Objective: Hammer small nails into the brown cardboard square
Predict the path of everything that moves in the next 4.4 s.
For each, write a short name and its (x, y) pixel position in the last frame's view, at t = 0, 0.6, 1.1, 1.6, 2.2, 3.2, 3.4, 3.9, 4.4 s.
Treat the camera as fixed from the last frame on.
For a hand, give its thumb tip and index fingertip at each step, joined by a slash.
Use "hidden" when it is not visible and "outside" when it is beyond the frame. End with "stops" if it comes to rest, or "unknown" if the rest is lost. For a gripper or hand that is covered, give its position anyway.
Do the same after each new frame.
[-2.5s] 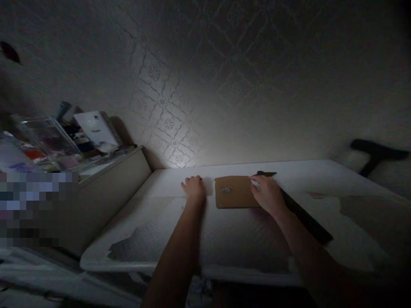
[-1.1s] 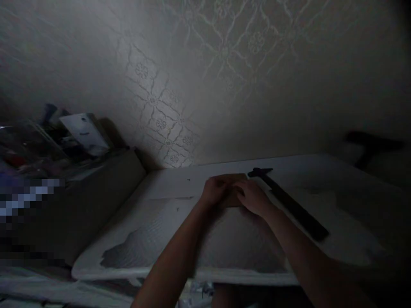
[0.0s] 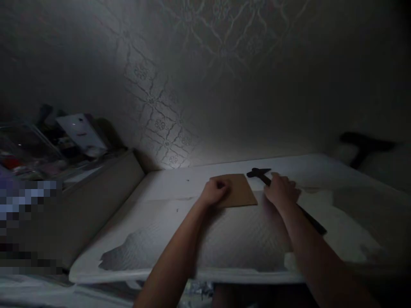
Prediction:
black hammer: (286, 198) (280, 193) (266, 189) (268, 191) stops
left hand: (228, 187)/(229, 188) (224, 203)/(212, 184) (224, 202)/(211, 183) unknown
right hand: (270, 184)/(272, 175) (264, 181)/(261, 173) (251, 186)/(241, 176) stops

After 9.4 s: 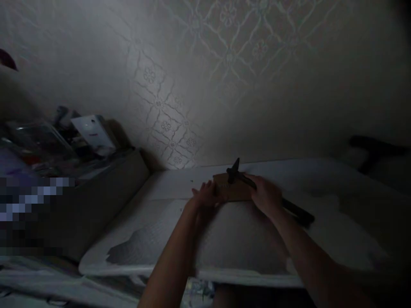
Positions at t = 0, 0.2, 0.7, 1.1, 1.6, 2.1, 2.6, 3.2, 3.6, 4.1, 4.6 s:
black hammer: (269, 194) (269, 194) (269, 195) (268, 193) (264, 193) (264, 193) (260, 191) stops
right hand: (252, 187)/(243, 175) (252, 187)/(244, 175) (252, 187)/(244, 175) (251, 186)/(242, 174) (249, 188)/(239, 176) (248, 188)/(239, 176) (246, 188)/(235, 177) stops

